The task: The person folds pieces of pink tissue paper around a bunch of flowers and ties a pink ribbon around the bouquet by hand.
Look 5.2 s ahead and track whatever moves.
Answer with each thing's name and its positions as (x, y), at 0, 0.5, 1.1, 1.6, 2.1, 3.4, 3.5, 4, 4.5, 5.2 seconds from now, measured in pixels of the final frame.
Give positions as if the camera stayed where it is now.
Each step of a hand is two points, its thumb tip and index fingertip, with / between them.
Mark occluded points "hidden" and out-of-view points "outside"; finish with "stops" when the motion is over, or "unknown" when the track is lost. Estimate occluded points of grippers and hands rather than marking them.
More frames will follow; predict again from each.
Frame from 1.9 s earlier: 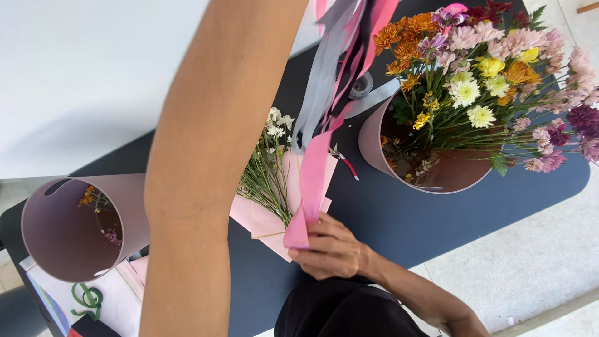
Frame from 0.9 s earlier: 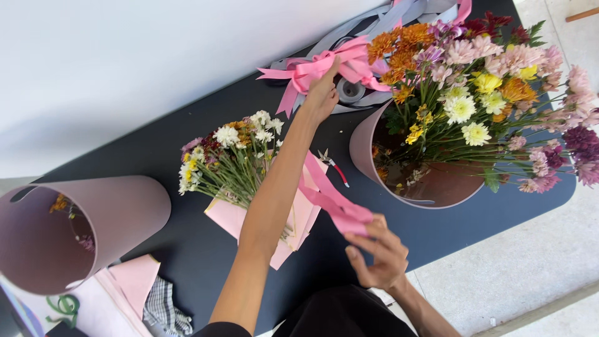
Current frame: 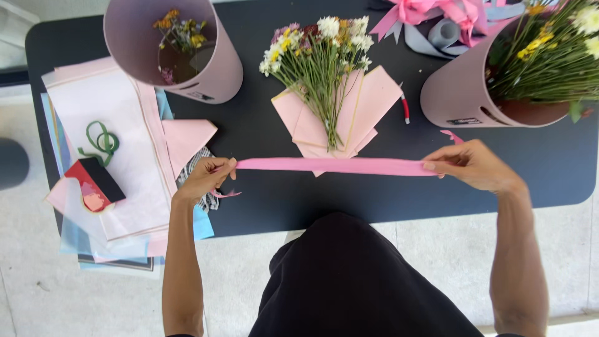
pink ribbon: (335, 166) (330, 187) (340, 181) (341, 173) (348, 164) (372, 137) (374, 134) (384, 117) (382, 129) (379, 134)
pink tissue paper wrapping: (337, 117) (337, 117) (337, 117) (337, 117) (336, 123) (333, 130) stops
left hand: (236, 159)/(235, 180) (254, 192)/(244, 179) (318, 178)/(309, 176) (325, 167)/(325, 173) (333, 161)/(327, 162) (327, 158)/(323, 160) (326, 158)/(322, 159) (323, 167)/(317, 168) (255, 170)/(254, 168) (216, 129)/(213, 127)
right hand: (428, 165)/(419, 162) (397, 186)/(402, 176) (350, 184)/(355, 179) (347, 178)/(350, 178) (347, 172)/(352, 171) (367, 138)/(371, 138) (370, 135)/(374, 136) (380, 127)/(385, 125) (427, 156)/(430, 155) (411, 139)/(418, 124)

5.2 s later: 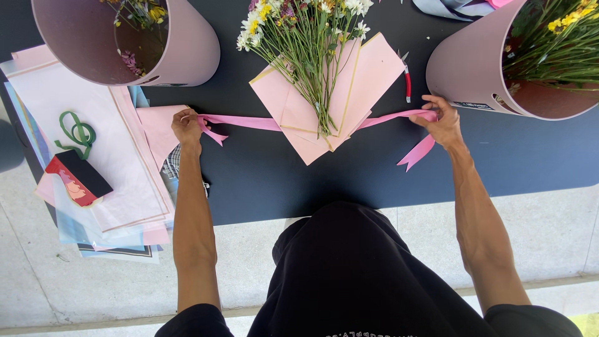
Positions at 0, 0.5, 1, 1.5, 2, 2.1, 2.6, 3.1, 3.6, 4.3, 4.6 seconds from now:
pink ribbon: (370, 122) (369, 122) (375, 118) (376, 112) (208, 117) (206, 116) (230, 97) stops
pink tissue paper wrapping: (326, 103) (326, 103) (326, 103) (326, 103) (326, 103) (326, 103) (325, 104) (325, 106) (318, 107) (312, 96) (310, 97)
left hand: (194, 109)/(191, 107) (204, 112)/(197, 106) (245, 122)/(246, 112) (268, 121)/(264, 121) (262, 109)/(260, 110) (260, 107)/(258, 107) (277, 121)/(266, 121) (305, 118)/(291, 116) (314, 118)/(300, 116) (313, 120)/(301, 117) (307, 119)/(302, 119)
right hand: (412, 116)/(422, 98) (420, 118)/(416, 114) (391, 131)/(398, 114) (382, 116)/(383, 115) (385, 87)/(386, 89) (386, 85)/(386, 87) (374, 100)/(390, 94) (349, 110)/(362, 104) (326, 118)/(342, 101) (312, 129)/(311, 106) (312, 128)/(306, 108)

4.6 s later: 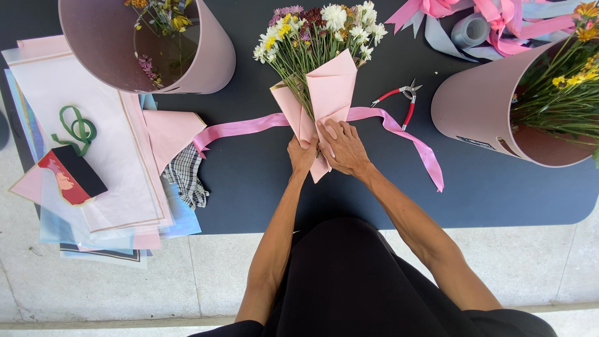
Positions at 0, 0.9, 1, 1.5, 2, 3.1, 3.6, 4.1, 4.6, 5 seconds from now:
pink ribbon: (267, 121) (267, 121) (267, 121) (267, 121) (267, 121) (373, 120) (295, 119) (289, 115) stops
pink tissue paper wrapping: (321, 114) (323, 110) (324, 109) (326, 107) stops
left hand: (315, 135)/(309, 134) (319, 145)/(317, 137) (320, 146)/(317, 132) (336, 152)/(323, 126) (326, 140)/(322, 118) (330, 136)/(327, 112) (330, 130)/(328, 119) (326, 118)/(327, 120) (318, 116)/(322, 126) (282, 118)/(277, 124)
right hand: (321, 145)/(316, 125) (319, 141)/(313, 125) (319, 140)/(314, 125) (320, 125)/(321, 121) (323, 113)/(328, 107) (409, 132)/(413, 137) (299, 132)/(298, 130) (325, 128)/(314, 119) (326, 127)/(322, 117) (313, 128)/(319, 117)

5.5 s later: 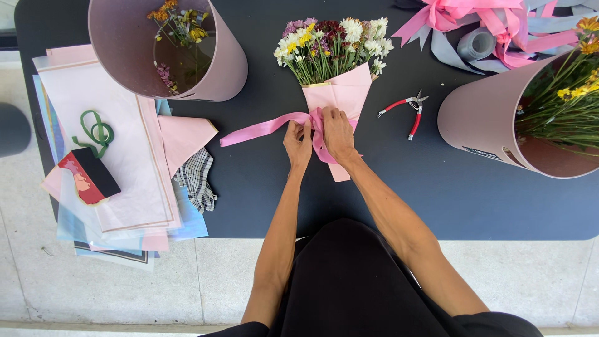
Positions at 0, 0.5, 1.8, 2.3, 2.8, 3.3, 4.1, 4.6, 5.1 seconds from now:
pink ribbon: (314, 120) (315, 117) (323, 109) (325, 107) (326, 101) (324, 101) (325, 105) (325, 106) (330, 108)
left hand: (307, 119)/(308, 121) (316, 123)/(318, 123) (325, 125)/(316, 101) (323, 124)/(324, 118) (326, 117)/(324, 117) (328, 115)/(326, 118) (327, 120)/(325, 122) stops
right hand: (320, 127)/(323, 118) (321, 118)/(320, 114) (335, 108)/(332, 110) (339, 106)/(335, 110) (340, 106)/(336, 106) (332, 132)/(332, 129) (331, 142)/(337, 130) (338, 129)/(336, 130) (341, 137)/(345, 138)

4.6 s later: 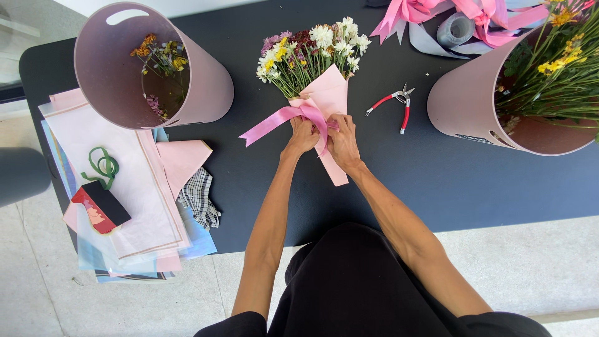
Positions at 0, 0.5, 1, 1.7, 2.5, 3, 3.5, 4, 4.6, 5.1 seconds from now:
pink ribbon: (312, 112) (316, 114) (318, 116) (329, 130) (325, 132) (332, 137) (331, 131) (327, 128) (318, 132) (320, 130)
left hand: (319, 130)/(318, 131) (317, 126)/(318, 127) (315, 125)/(316, 125) (287, 114)/(298, 116) (249, 138)/(252, 133) (322, 142)/(318, 130) (313, 131)/(311, 136) (322, 128)/(319, 130) (288, 128)/(294, 133) (305, 125)/(302, 124)
right hand: (327, 133)/(324, 135) (329, 142)/(333, 142) (331, 149)/(334, 148) (397, 129)/(397, 140) (397, 118)/(398, 125) (346, 143)/(346, 130) (353, 116)/(354, 123) (347, 118)/(346, 125) stops

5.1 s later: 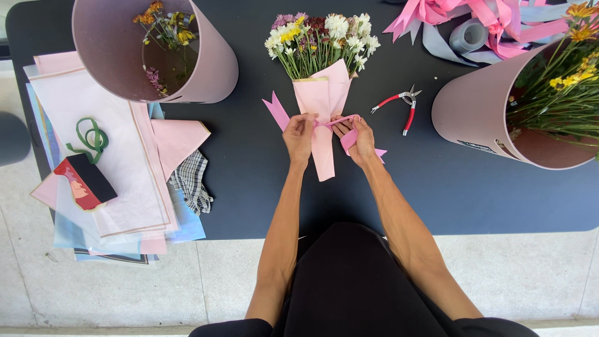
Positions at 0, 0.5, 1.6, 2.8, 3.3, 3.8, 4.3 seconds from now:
left hand: (313, 116)/(311, 115) (327, 113)/(330, 110) (326, 118)/(329, 108) (330, 120)/(332, 109) (333, 122)/(337, 112) (332, 126)/(339, 118) (334, 128)/(330, 109)
right hand: (356, 115)/(351, 119) (352, 109)/(347, 115) (335, 110)/(333, 108) (339, 116)/(337, 108) (339, 117)/(337, 107) (340, 123)/(344, 113) (334, 125)/(329, 117)

